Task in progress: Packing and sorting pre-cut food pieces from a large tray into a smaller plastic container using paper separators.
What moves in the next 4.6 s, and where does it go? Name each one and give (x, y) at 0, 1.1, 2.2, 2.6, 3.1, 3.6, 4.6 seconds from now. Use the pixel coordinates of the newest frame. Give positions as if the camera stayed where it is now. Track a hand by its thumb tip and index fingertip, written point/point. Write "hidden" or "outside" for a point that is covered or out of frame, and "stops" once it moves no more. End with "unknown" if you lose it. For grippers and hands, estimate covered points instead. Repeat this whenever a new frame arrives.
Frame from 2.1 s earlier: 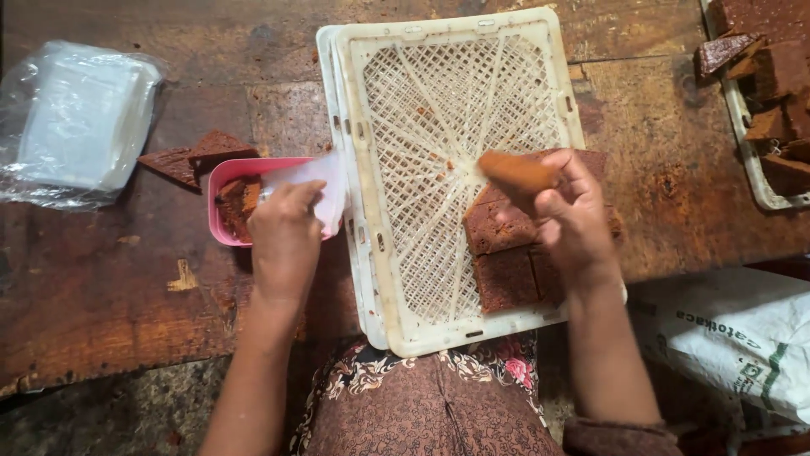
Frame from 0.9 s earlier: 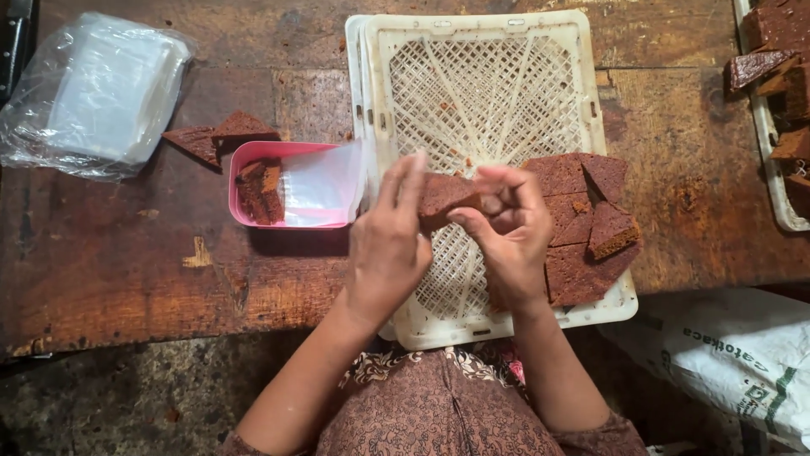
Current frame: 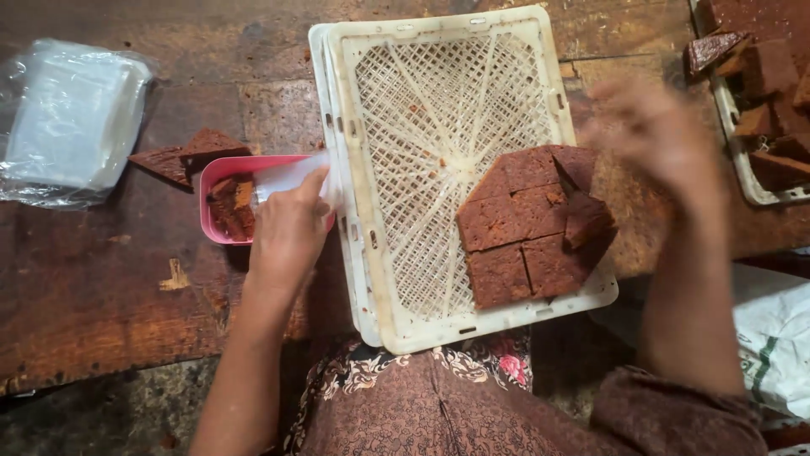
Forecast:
brown cake triangle: (576, 165) (402, 181) hidden hidden hidden hidden hidden
brown cake triangle: (587, 219) (587, 219) (460, 177) (410, 193) (394, 213) (366, 168) hidden
small clear plastic bag: (301, 181) (401, 172) hidden hidden hidden hidden hidden
small clear plastic bag: hidden hidden (298, 187) (298, 185) (304, 177) (392, 168) hidden
left hand: (312, 207)/(319, 178) (431, 240)/(448, 204) (308, 195)/(295, 195) (303, 202)/(307, 185) (335, 225)/(350, 188) (431, 236)/(448, 207) (348, 219)/(342, 190)
right hand: (575, 154)/(581, 114) (421, 218)/(436, 186) (451, 206)/(439, 174) (425, 205)/(413, 169) (420, 222)/(402, 195) (408, 227)/(402, 210) (339, 135)/(355, 156)

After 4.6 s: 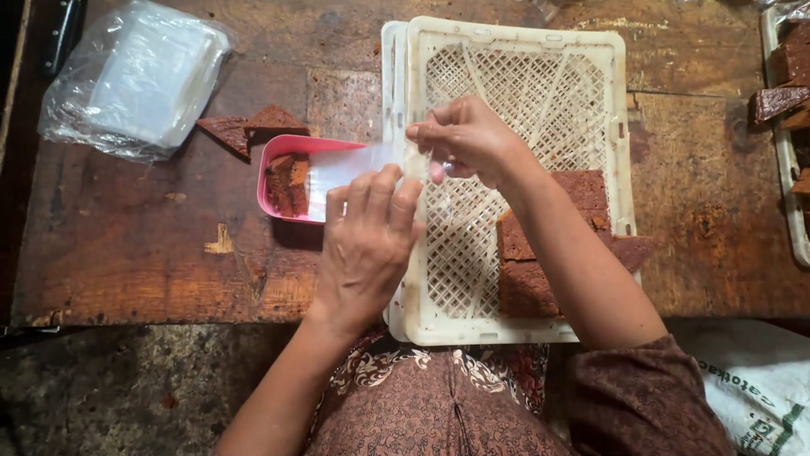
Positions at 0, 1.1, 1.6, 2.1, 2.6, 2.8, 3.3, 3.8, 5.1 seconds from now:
brown cake triangle: hidden (500, 201) (557, 162) hidden hidden hidden hidden hidden hidden
brown cake triangle: hidden hidden hidden (547, 169) (472, 219) (482, 188) hidden hidden hidden
brown cake triangle: hidden hidden hidden hidden (591, 196) (591, 196) (591, 196) (583, 186) (533, 210)
small clear plastic bag: (395, 149) (377, 146) (546, 171) hidden hidden hidden hidden hidden hidden
small clear plastic bag: hidden hidden hidden (362, 170) (455, 208) (474, 179) hidden hidden hidden
small clear plastic bag: hidden hidden hidden hidden hidden hidden (353, 165) (360, 173) (529, 219)
left hand: (408, 209)/(412, 179) (404, 206)/(435, 161) (454, 203)/(487, 185) (376, 182)/(365, 178) (423, 226)/(449, 172) (475, 221)/(503, 189) (390, 188)/(382, 144) (359, 191)/(354, 162) (466, 242)/(484, 218)
right hand: (409, 128)/(420, 150) (498, 240)/(475, 181) (575, 152)/(590, 112) (548, 196)/(545, 155) (471, 237)/(466, 200) (486, 209)/(510, 190) (647, 150)/(629, 128) (562, 212)/(573, 169) (552, 155)/(610, 96)

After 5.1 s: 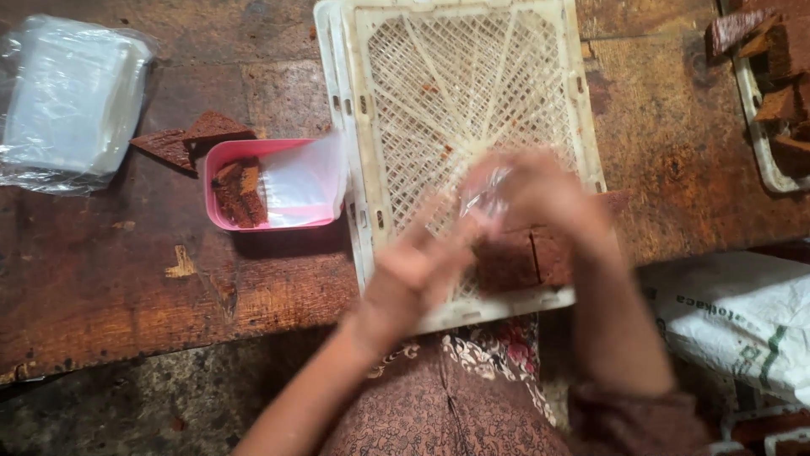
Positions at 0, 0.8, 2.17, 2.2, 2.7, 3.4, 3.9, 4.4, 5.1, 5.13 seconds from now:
brown cake triangle: hidden hidden (480, 164) (478, 169) (451, 161) hidden hidden hidden hidden hidden
brown cake triangle: hidden hidden hidden hidden hidden (513, 167) (453, 217) (607, 32) hidden hidden
brown cake triangle: hidden hidden hidden hidden (558, 201) (558, 201) (558, 201) (558, 201) (479, 180) (468, 185)
small clear plastic bag: hidden hidden (304, 164) (306, 160) (461, 185) hidden hidden hidden hidden hidden
small clear plastic bag: hidden hidden hidden hidden hidden (309, 170) (437, 205) (609, 32) hidden hidden
left hand: (426, 229)/(438, 202) (363, 210)/(376, 165) (330, 206)/(347, 175) (339, 206)/(355, 177) (462, 242)/(486, 217) (324, 183)/(320, 177) (415, 218)/(437, 170) (375, 184)/(367, 152) (339, 206)/(359, 171) (349, 207)/(366, 171)
right hand: (496, 126)/(547, 53) (512, 200)/(493, 162) (496, 182)/(489, 124) (494, 194)/(477, 133) (464, 200)/(466, 164) (512, 199)/(515, 157) (449, 231)/(447, 192) (606, 94)/(636, 42) (482, 206)/(452, 163) (471, 226)/(439, 176)

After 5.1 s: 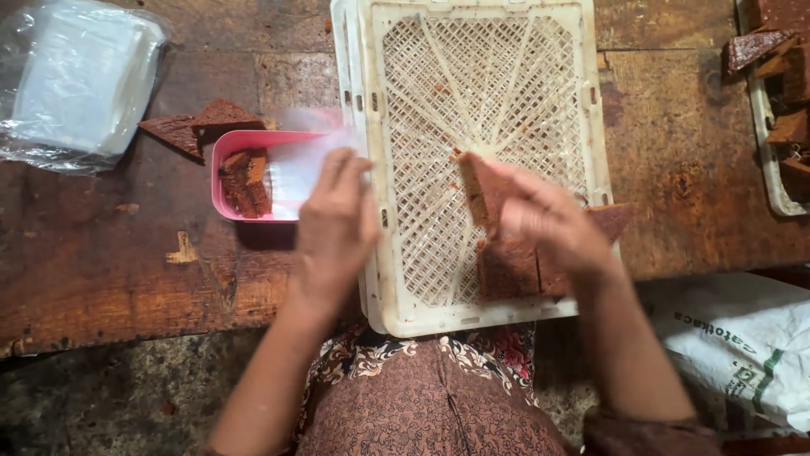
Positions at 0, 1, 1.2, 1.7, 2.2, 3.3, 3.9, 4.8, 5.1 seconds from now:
brown cake triangle: (485, 190) (558, 177) hidden hidden hidden hidden hidden hidden hidden
brown cake triangle: (613, 220) (613, 220) (613, 220) (502, 195) (451, 167) hidden hidden hidden hidden
brown cake triangle: hidden hidden hidden hidden hidden (506, 184) (457, 187) hidden hidden
brown cake triangle: hidden hidden hidden hidden hidden (506, 284) (506, 284) (486, 240) (485, 213)
small clear plastic bag: (323, 139) (553, 198) hidden hidden hidden hidden hidden hidden hidden
small clear plastic bag: hidden hidden (308, 163) (319, 160) (465, 174) hidden hidden hidden hidden
small clear plastic bag: hidden hidden hidden hidden hidden (318, 164) (466, 195) hidden hidden
small clear plastic bag: hidden hidden hidden hidden hidden hidden hidden (405, 177) (474, 195)
left hand: (361, 204)/(382, 168) (405, 204)/(416, 178) (345, 191)/(332, 134) (354, 210)/(382, 167) (471, 247)/(494, 209) (323, 195)/(343, 165) (454, 242)/(490, 217) (408, 228)/(439, 171) (438, 226)/(471, 177)
right hand: (484, 231)/(455, 179) (581, 151)/(566, 144) (643, 134)/(662, 187) (494, 216)/(510, 193) (469, 183)/(478, 151) (533, 196)/(504, 174) (497, 203)/(505, 159) (502, 258)/(521, 234) (483, 227)/(503, 215)

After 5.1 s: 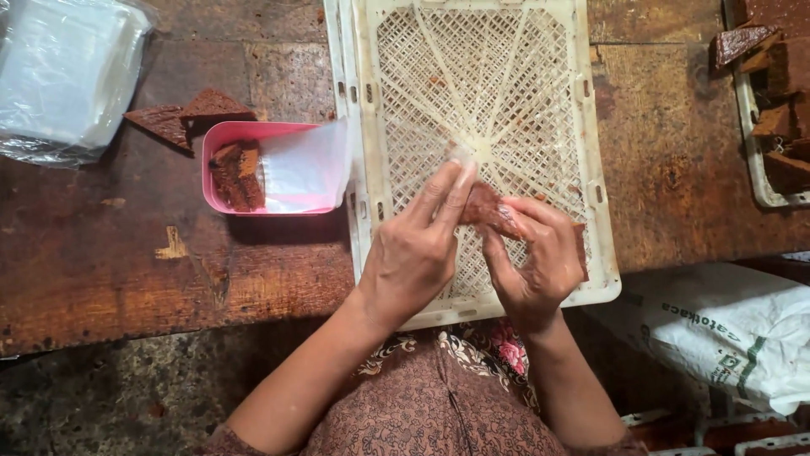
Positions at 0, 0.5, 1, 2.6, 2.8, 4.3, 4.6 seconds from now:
brown cake triangle: hidden hidden hidden (504, 213) (486, 211) hidden hidden
small clear plastic bag: (475, 190) (462, 218) hidden hidden hidden hidden hidden
left hand: (439, 222)/(473, 172) (485, 237)/(503, 216) (344, 180)/(327, 173) (356, 169)/(351, 117) (335, 168)/(316, 169) (525, 120)/(560, 57) (527, 103)/(603, 52)
right hand: (483, 222)/(504, 210) (530, 266)/(513, 268) (548, 284)/(532, 219) (667, 59)/(745, 46) (489, 234)/(506, 207) (498, 245)/(511, 217) (531, 250)/(526, 246)

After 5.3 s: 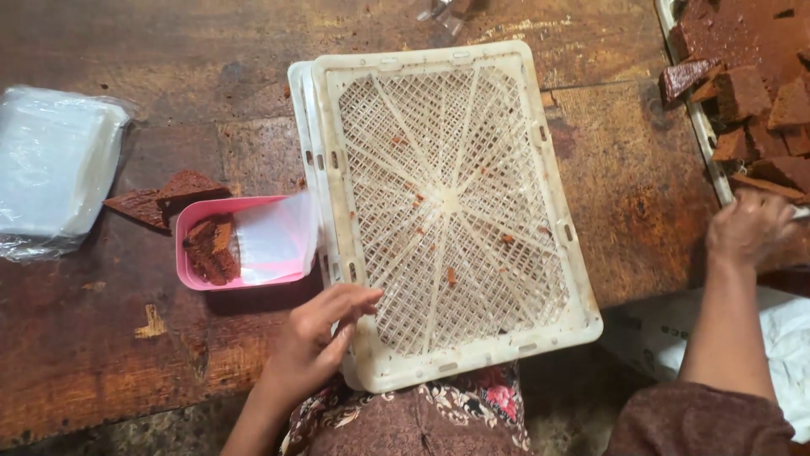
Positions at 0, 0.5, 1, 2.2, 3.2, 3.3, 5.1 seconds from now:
white tray full of cake pieces: (752, 96) (752, 96) (752, 96) (648, 149) (644, 189) (626, 206) (417, 249)
left hand: (351, 328)/(380, 292) (358, 312)/(389, 274) (375, 315)/(402, 279) (542, 205)/(539, 186) (518, 215)/(516, 192) (491, 237)/(488, 210) unknown
right hand: (736, 191)/(737, 180) (655, 97)/(679, 105) unknown

